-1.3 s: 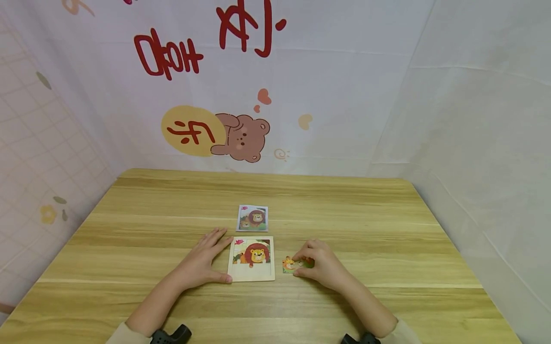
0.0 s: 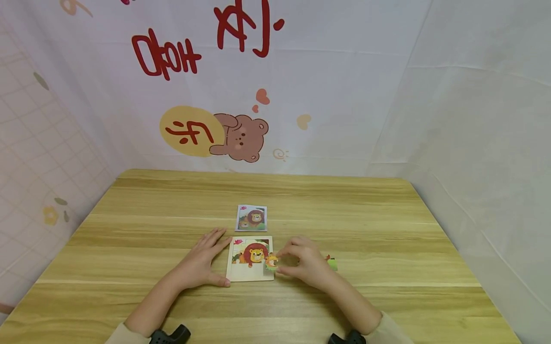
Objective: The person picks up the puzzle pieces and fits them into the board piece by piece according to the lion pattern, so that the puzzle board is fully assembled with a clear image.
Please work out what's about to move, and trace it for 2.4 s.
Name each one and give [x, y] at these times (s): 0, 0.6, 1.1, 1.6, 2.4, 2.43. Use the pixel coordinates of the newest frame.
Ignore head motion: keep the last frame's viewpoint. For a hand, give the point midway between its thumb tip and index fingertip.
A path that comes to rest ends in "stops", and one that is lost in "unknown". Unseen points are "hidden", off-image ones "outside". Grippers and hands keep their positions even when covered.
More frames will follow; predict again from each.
puzzle piece with orange cub face: [271, 263] [251, 267] [241, 267] stops
right hand: [276, 268] [255, 272] [243, 273] [240, 274] [236, 272] [236, 272]

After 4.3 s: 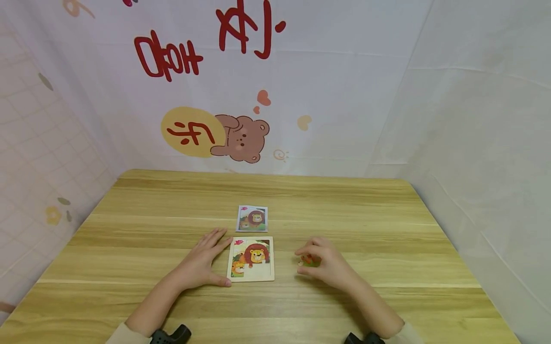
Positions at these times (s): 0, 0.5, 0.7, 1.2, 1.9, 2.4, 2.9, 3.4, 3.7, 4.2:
orange and green puzzle piece: [308, 261] [307, 262] [308, 262] [306, 263] [295, 262] [276, 267] [261, 269] [253, 270] stops
right hand: [296, 267] [308, 266] [309, 266] [309, 267] [297, 267] [279, 271] [264, 271] [254, 274] stops

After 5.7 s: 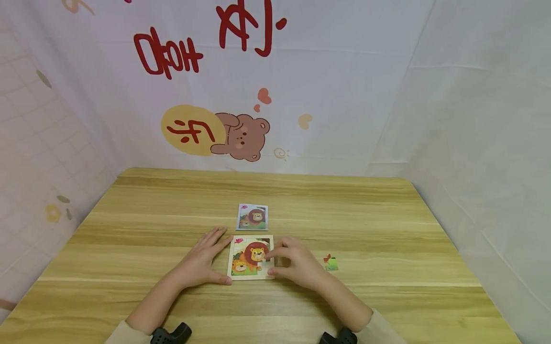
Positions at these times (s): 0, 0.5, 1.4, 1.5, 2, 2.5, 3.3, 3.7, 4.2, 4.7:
green puzzle piece with red tab: [331, 263] [331, 263] [331, 263] [331, 263] [332, 264] [328, 265] [296, 265] [280, 267] [268, 268] [265, 267]
right hand: [265, 270] [295, 271] [332, 270] [333, 270] [333, 271] [328, 271] [298, 271] [281, 272] [267, 273] [264, 274]

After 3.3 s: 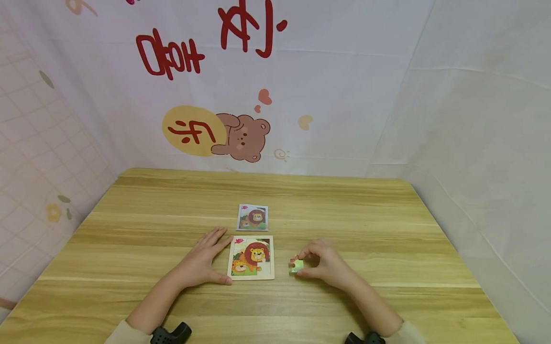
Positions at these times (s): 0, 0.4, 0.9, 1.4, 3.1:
green puzzle piece with red tab: [296, 266] [280, 267] [268, 268] stops
right hand: [298, 271] [281, 273] [267, 273] [264, 274] [260, 272]

